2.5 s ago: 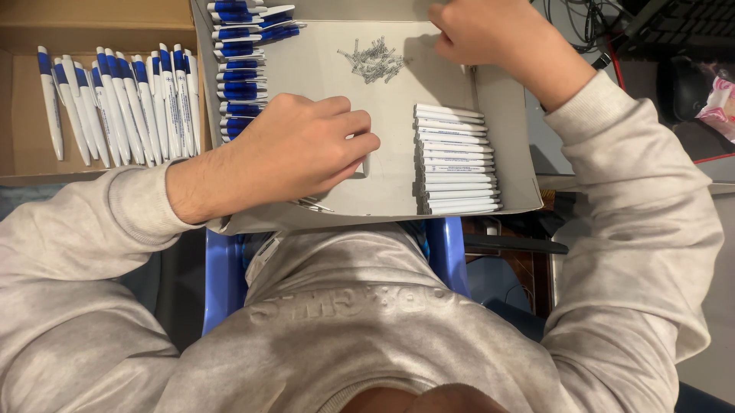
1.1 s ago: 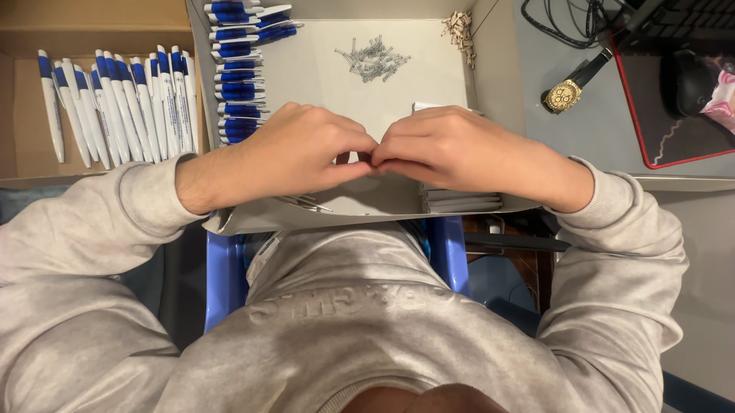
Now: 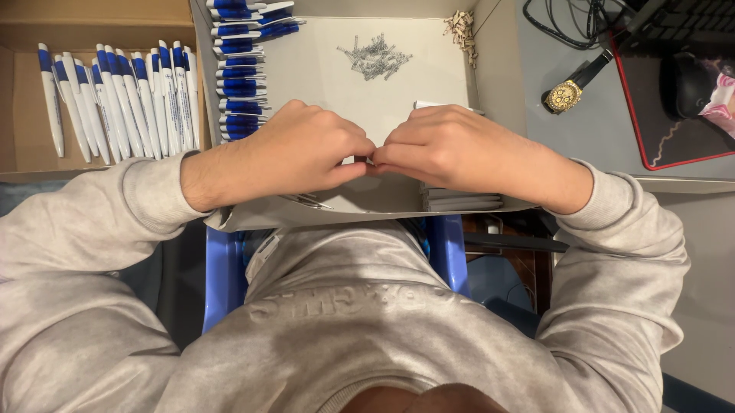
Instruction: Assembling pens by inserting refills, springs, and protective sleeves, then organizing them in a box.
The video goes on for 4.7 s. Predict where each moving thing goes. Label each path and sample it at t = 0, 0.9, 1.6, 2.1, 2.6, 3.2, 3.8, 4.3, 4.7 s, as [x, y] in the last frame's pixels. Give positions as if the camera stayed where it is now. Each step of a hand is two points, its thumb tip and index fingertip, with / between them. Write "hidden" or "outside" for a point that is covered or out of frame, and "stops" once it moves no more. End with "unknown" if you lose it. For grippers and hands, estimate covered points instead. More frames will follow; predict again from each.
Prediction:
blue pen cap with white clip: hidden hidden hidden hidden hidden hidden [319, 75] [356, 122] [363, 129]
small beige pen plunger: [370, 162] hidden hidden [374, 176] [376, 176] [378, 179] [392, 126] [389, 126] [383, 133]
left hand: [361, 163]/[358, 168] [278, 39]/[268, 42] [270, 31]/[262, 22] [256, 19]/[260, 18] [251, 22]/[258, 30] [266, 37]/[263, 34] [323, 75]/[309, 64] [353, 122]/[334, 113] [363, 133]/[343, 117]
right hand: [378, 163]/[389, 163] [380, 172]/[367, 161] [378, 179]/[365, 169] [376, 177]/[374, 177] [378, 183]/[369, 171] [379, 185]/[370, 172] [409, 130]/[389, 122] [400, 126]/[385, 117] [395, 133]/[382, 119]

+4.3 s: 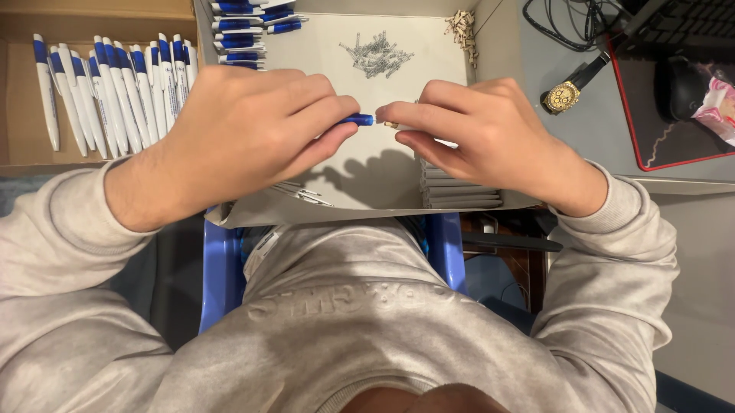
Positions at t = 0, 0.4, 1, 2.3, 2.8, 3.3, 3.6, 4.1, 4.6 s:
white pen barrel: [434, 139] [434, 144] [426, 145] [432, 145] [425, 144] [427, 146] [428, 153] [392, 141] [395, 146]
blue pen cap with white clip: [358, 119] [365, 127] [367, 131] [363, 131] [368, 141] [379, 149] [376, 150] [318, 146] [324, 153]
small beige pen plunger: [390, 124] [385, 131] [379, 137] [383, 132] hidden hidden hidden hidden hidden
left hand: [355, 119]/[336, 110] [366, 130]/[345, 115] [365, 137]/[356, 119] [359, 135]/[352, 120] [367, 148]/[365, 130] [378, 154]/[375, 141] [377, 153]/[374, 146] [333, 154]/[336, 146] [341, 159]/[346, 151]
right hand: [402, 124]/[387, 115] [396, 131]/[384, 117] [388, 143]/[385, 124] [395, 140]/[385, 123] [387, 148]/[381, 124] [391, 159]/[401, 129] [404, 166]/[398, 127] [442, 147]/[438, 131] [438, 156]/[440, 145]

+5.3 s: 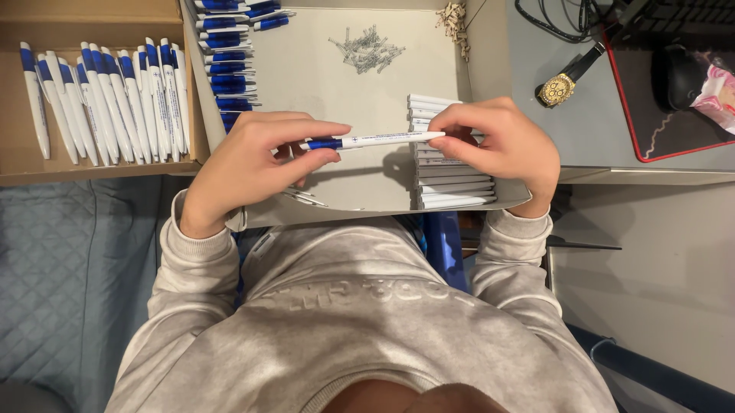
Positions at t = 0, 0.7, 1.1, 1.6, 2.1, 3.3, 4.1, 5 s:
left hand: [336, 158]/[351, 131] [338, 158]/[350, 139] [337, 157]/[349, 138] [340, 156]/[347, 139] [340, 157]/[347, 139] [336, 151]/[349, 137] [341, 164]/[351, 144] [334, 155]/[349, 156]
right hand: [435, 141]/[436, 138] [436, 137]/[434, 145] [435, 140]/[440, 151] [437, 136]/[454, 159] [438, 133]/[451, 166] [435, 139]/[431, 138] [438, 125]/[440, 154] [435, 143]/[431, 131]

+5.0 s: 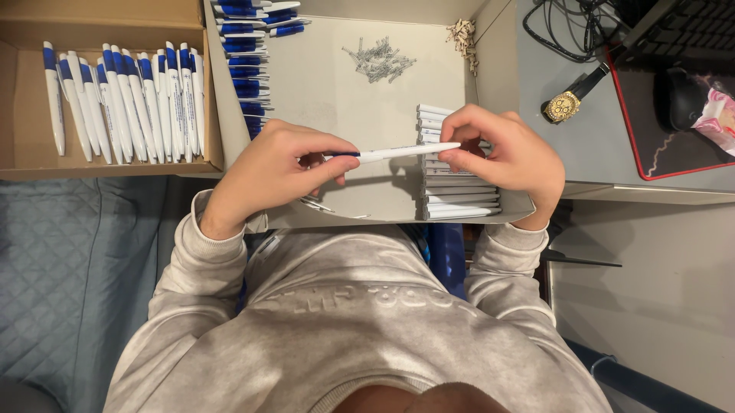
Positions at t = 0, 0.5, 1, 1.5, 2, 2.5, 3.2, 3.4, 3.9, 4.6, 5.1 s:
white pen barrel: [409, 150] [408, 153] [409, 157] [414, 161] [408, 151] [408, 152] [406, 153] [405, 154] [404, 155] [165, 90] [134, 120]
blue pen cap with white clip: [345, 155] [346, 157] [347, 163] [348, 163] [341, 152] [337, 155] [339, 155] [337, 157] [337, 154] [86, 24] [140, 52]
left hand: [347, 161]/[361, 162] [350, 163]/[364, 159] [351, 171]/[364, 159] [353, 172]/[367, 158] [336, 152]/[350, 161] [342, 165]/[352, 147] [345, 163]/[350, 158] [348, 172]/[352, 155] [347, 169]/[349, 153] [115, 37]/[98, 32] [138, 66]/[116, 42]
right hand: [445, 153]/[441, 141] [445, 153]/[439, 153] [447, 149]/[445, 162] [451, 150]/[459, 178] [457, 148]/[453, 147] [457, 146]/[461, 159] [437, 157]/[452, 149] [437, 157]/[454, 152] [434, 162]/[450, 160] [441, 145]/[449, 148] [438, 142]/[443, 148]

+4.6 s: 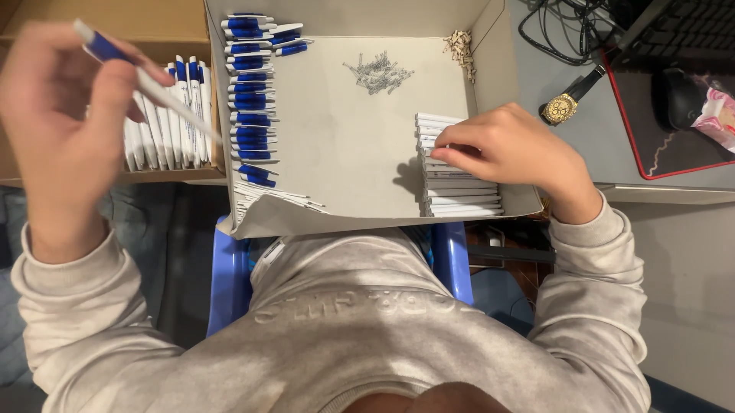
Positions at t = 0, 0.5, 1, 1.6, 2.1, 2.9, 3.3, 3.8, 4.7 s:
white pen barrel: [176, 106] [146, 134] [147, 134] hidden hidden hidden [161, 113] stops
blue pen cap with white clip: [106, 48] [153, 72] [147, 78] [144, 71] [145, 72] [151, 73] stops
left hand: [131, 59]/[116, 55] [151, 85]/[131, 64] [155, 93]/[131, 74] [156, 85]/[131, 65] [159, 84]/[135, 65] [158, 34]/[151, 37] [322, 145]/[306, 145] [316, 200]/[313, 187] [306, 206]/[303, 203]

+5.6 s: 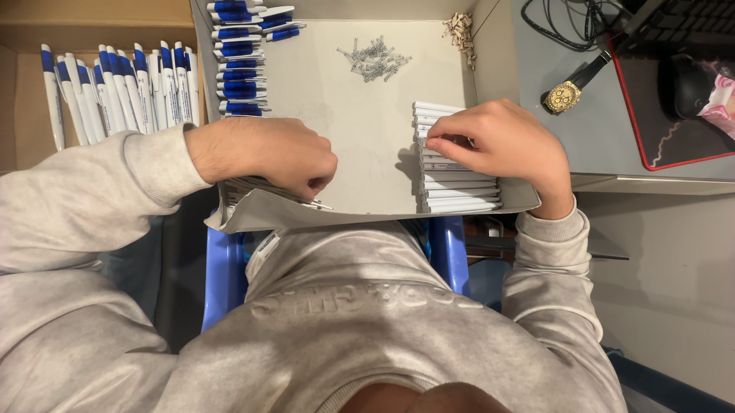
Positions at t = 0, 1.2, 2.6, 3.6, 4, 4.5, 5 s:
thin white ink refill: hidden [368, 150] [423, 123] stops
small metal spring: hidden hidden hidden hidden [341, 66] [327, 77] hidden
left hand: [306, 193]/[302, 191] [395, 138]/[390, 136] [346, 28]/[344, 32] [328, 67]/[326, 65] [317, 63]/[319, 56] [309, 61]/[312, 54] [303, 58]/[306, 71]

